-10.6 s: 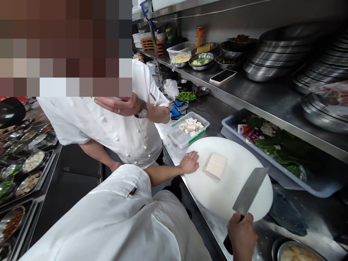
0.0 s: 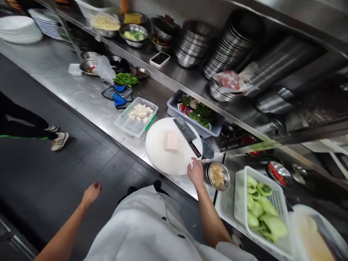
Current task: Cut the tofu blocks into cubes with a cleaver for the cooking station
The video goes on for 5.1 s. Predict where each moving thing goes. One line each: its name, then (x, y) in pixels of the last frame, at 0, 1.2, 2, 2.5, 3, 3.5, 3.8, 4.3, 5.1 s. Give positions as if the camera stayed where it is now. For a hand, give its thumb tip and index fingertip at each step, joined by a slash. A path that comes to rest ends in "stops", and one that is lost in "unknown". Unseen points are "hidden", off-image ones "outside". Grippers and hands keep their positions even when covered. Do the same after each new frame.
steel cleaver with black handle: (186, 134) (179, 137) (176, 138) (175, 139) (173, 142) (180, 139) (180, 139) (180, 138) (177, 137)
left hand: (100, 185)/(101, 187) (169, 139)/(170, 131) (171, 139)/(171, 133) (171, 140)/(171, 133) (171, 139)/(171, 133) (175, 142)/(174, 134) (175, 143)/(175, 136) stops
right hand: (190, 164)/(191, 158) (177, 163)/(177, 164) (173, 164)/(173, 164) (172, 164)/(171, 165) (170, 165)/(170, 165) (177, 166)/(177, 167) (177, 166)/(176, 167) (176, 165)/(176, 166) (173, 160)/(174, 160)

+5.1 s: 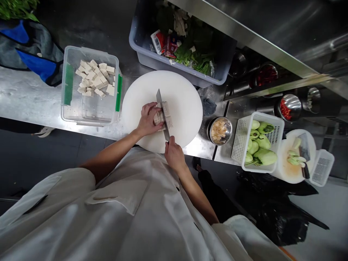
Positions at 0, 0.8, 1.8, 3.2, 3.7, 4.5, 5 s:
steel cleaver with black handle: (163, 116) (174, 121) (168, 115) (210, 130) (179, 124) (181, 126) (177, 124)
left hand: (165, 124)/(161, 112) (168, 122)/(167, 110) (169, 123)/(166, 112) (164, 11)/(174, 27) (166, 115)/(147, 105) (164, 115)/(157, 106) (164, 114)/(160, 106)
right hand: (167, 144)/(168, 143) (180, 155)/(181, 154) (172, 143)/(172, 143) (211, 153)/(208, 154) (185, 144)/(185, 144) (189, 155)/(188, 154) (182, 148)/(181, 148)

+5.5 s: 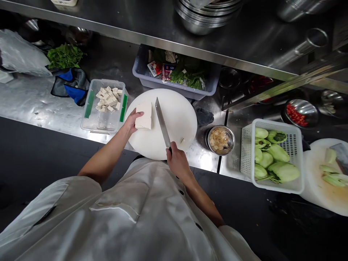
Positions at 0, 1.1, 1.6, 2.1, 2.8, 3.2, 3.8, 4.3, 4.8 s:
steel cleaver with black handle: (163, 124) (167, 130) (164, 126) (163, 128) (150, 127) (149, 128) (150, 129) (148, 128) (163, 111)
white tofu block: (144, 116) (154, 122) stops
narrow tofu trimming: hidden hidden hidden hidden hidden hidden hidden (142, 119) (141, 52)
left hand: (144, 114)/(143, 108) (152, 122)/(145, 114) (149, 125)/(146, 119) (152, 126)/(146, 117) (144, 126)/(145, 116) (145, 126)/(146, 116) (146, 126)/(147, 117) (142, 126)/(141, 115) (138, 93)/(142, 86)
right hand: (168, 150)/(168, 149) (170, 153)/(170, 153) (167, 154)/(167, 155) (166, 151)/(166, 151) (154, 157)/(155, 156) (153, 157)/(154, 157) (154, 155)/(155, 154) (150, 157)/(151, 156) (163, 149)/(165, 148)

